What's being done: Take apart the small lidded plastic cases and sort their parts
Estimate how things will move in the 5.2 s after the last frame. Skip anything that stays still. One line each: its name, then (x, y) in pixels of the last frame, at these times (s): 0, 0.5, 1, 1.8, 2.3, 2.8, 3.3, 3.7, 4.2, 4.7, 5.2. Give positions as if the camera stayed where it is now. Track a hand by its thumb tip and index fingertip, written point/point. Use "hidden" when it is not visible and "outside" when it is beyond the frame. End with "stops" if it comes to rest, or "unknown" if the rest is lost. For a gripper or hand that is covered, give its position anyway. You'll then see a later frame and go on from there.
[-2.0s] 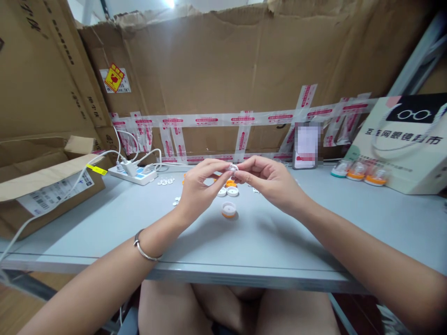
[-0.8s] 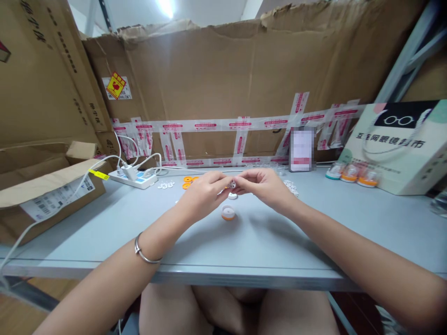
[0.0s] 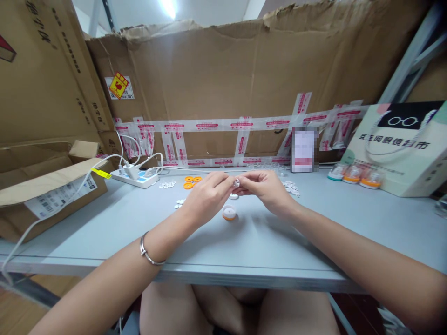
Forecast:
white round case housing: (230, 212) (230, 212) (230, 212) (230, 212) (229, 211) (228, 210) (238, 184) (231, 176) stops
white lens holder frame: (233, 183) (226, 173) (228, 176) (285, 161) (286, 186) hidden hidden hidden hidden hidden hidden
small white basket cover: (237, 183) (258, 181) (253, 187) hidden hidden hidden hidden hidden hidden hidden hidden
left hand: (232, 187)/(236, 185) (226, 178)/(229, 171) (228, 182)/(231, 176) (232, 188)/(235, 182) (234, 217)/(228, 204) (235, 222)/(227, 213) (231, 223)/(230, 215) (231, 223)/(230, 215) (231, 222)/(230, 214) (227, 214)/(230, 213) (227, 212)/(230, 218)
right hand: (234, 181)/(231, 184) (256, 180)/(257, 181) (251, 186)/(255, 186) (286, 160)/(286, 161) (278, 176)/(284, 177) (231, 220)/(232, 212) (238, 189)/(241, 187) (229, 179)/(233, 177) (227, 181)/(229, 180) (227, 224)/(227, 214) (230, 223)/(227, 217)

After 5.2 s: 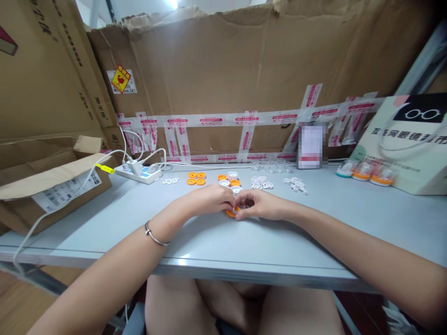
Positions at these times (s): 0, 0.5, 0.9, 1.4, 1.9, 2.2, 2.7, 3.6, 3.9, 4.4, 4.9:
small white gear: hidden (234, 208) (183, 190) (186, 195) hidden hidden hidden hidden hidden hidden hidden
small white gear: hidden hidden (237, 210) (235, 210) (236, 210) (236, 210) (237, 210) (187, 198) hidden hidden hidden
left hand: (231, 207)/(234, 214) (231, 211)/(232, 212) (180, 189)/(182, 191) (186, 191)/(186, 194) (234, 213)/(238, 215) (238, 209)/(237, 215) (240, 215)/(238, 214) (184, 194)/(182, 196) (226, 203)/(226, 205) (236, 209)/(229, 208) (238, 209)/(230, 208)

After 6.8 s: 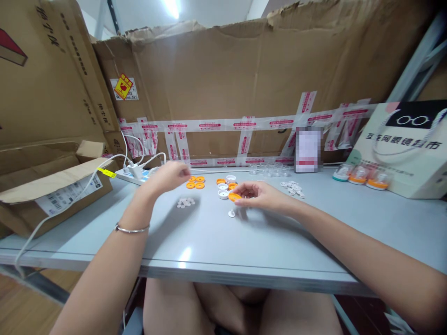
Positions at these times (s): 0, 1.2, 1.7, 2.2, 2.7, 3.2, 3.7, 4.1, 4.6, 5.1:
orange round case base: (235, 197) (197, 184) hidden hidden hidden hidden hidden hidden hidden hidden
white gear with stem: (232, 214) (232, 214) (232, 214) (232, 215) (164, 185) (163, 185) hidden hidden hidden hidden
teal round case base: (340, 180) (340, 180) (340, 180) (333, 178) (327, 198) (275, 219) (241, 213) (236, 205) hidden hidden
clear domed lid: (344, 169) (344, 169) (344, 169) (339, 170) (330, 183) (277, 205) (241, 199) (237, 194) stops
white round case housing: (342, 176) (342, 176) (342, 176) (334, 185) (326, 193) (275, 214) (241, 208) (235, 201) (236, 201) (234, 204)
white lens holder frame: hidden hidden hidden hidden hidden (276, 207) (242, 202) (236, 196) (236, 196) (236, 200)
right hand: (234, 205)/(231, 197) (264, 163)/(262, 162) (353, 168)/(370, 161) (335, 172)/(339, 168) (316, 190)/(323, 190) (276, 215)/(273, 209) (232, 210)/(243, 203) (229, 204)/(242, 197) (228, 203)/(239, 198) (237, 203)/(234, 199)

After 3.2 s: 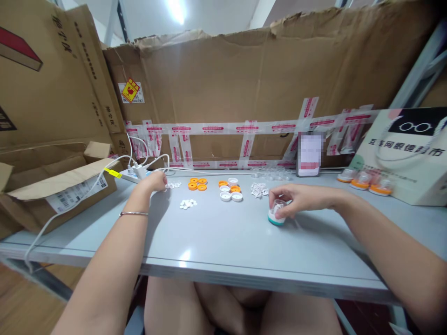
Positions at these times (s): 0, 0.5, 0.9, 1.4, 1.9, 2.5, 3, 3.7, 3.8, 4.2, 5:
teal round case base: (276, 221) (243, 215) (238, 207) hidden hidden (236, 212) (233, 212) (236, 213) stops
clear domed lid: (278, 207) (244, 202) (239, 196) (241, 197) (241, 198) (283, 158) (259, 173) hidden hidden hidden hidden
white round case housing: (276, 217) (243, 210) (238, 203) (238, 203) (236, 206) (233, 207) (231, 208) (234, 210) (235, 210) (237, 208) (239, 210)
white lens holder frame: (277, 210) (244, 205) (238, 198) (239, 199) (238, 202) (234, 203) (233, 203) (235, 203) (236, 203) (242, 176) (238, 179)
left hand: (162, 190)/(167, 186) (193, 177)/(193, 173) (243, 215)/(233, 206) (248, 216)/(233, 209) (244, 217)/(237, 209) (236, 216)/(231, 210) (236, 217)/(229, 210) (241, 222)/(235, 211) (241, 221)/(237, 211) (241, 218)/(240, 210) (240, 186)/(241, 181)
right hand: (277, 218)/(275, 212) (234, 212)/(245, 205) (231, 206)/(244, 199) (230, 205)/(241, 201) (239, 205)/(236, 201) (285, 158)/(291, 153) (260, 176)/(261, 171) (231, 210)/(237, 213) (232, 207)/(236, 212) (240, 181)/(238, 173) (240, 183)/(245, 180)

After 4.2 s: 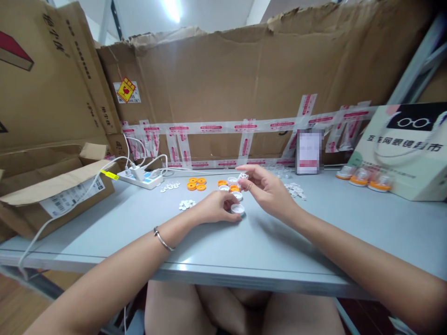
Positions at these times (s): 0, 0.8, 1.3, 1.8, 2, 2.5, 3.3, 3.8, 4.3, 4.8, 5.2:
white lens holder frame: (242, 177) (239, 179) (236, 184) (238, 189) (238, 192) (238, 187) (231, 179) (236, 175) (238, 179) (236, 190) (237, 190)
small white basket cover: (243, 176) (240, 179) (238, 183) (240, 189) (240, 192) (242, 189) (266, 192) hidden hidden hidden hidden
small white basket cover: hidden hidden hidden hidden hidden hidden hidden (238, 175) (241, 177) (238, 190) (240, 190)
left hand: (242, 219)/(241, 211) (240, 187)/(241, 182) (237, 188)/(240, 183) (237, 190)/(238, 190) (239, 192)/(238, 194) (238, 191)/(237, 190) (230, 182)/(236, 179) (237, 179)/(234, 174) (240, 188)/(242, 178) (233, 190)/(239, 191) (235, 191)/(240, 191)
right hand: (240, 181)/(238, 173) (241, 184)/(246, 181) (241, 181)/(235, 184) (238, 187)/(234, 191) (239, 192)/(236, 198) (234, 189)/(234, 194) (269, 196)/(272, 193) (243, 183)/(235, 174) (242, 182)/(243, 180) (235, 189)/(238, 190) (237, 188)/(242, 192)

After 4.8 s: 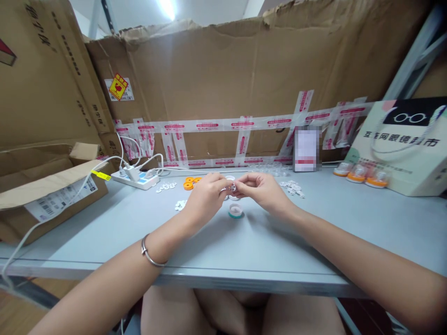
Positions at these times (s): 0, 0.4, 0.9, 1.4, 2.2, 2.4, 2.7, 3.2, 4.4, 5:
white round case housing: (236, 210) (236, 210) (236, 210) (236, 210) (236, 210) (236, 210) (234, 210) (236, 210) (234, 195) (233, 195)
white lens holder frame: (232, 188) (233, 189) (232, 177) (228, 174) (283, 171) (288, 181) (287, 185) hidden hidden hidden
small white basket cover: (235, 188) (237, 189) (241, 183) (261, 185) hidden hidden hidden hidden hidden hidden
left hand: (230, 189)/(235, 189) (231, 189)/(236, 190) (232, 183)/(234, 178) (228, 180)/(231, 173) (234, 189)/(236, 186) (236, 193)/(237, 198) (239, 229)/(232, 207) (239, 220)/(231, 215) (234, 221)/(232, 213) (232, 214)/(233, 219)
right hand: (231, 188)/(235, 188) (233, 186)/(239, 190) (241, 179)/(245, 181) (261, 187)/(264, 188) (282, 170)/(282, 170) (289, 181)/(289, 183) (280, 176)/(285, 177) (235, 223)/(237, 211) (233, 197)/(236, 193) (233, 227)/(233, 213)

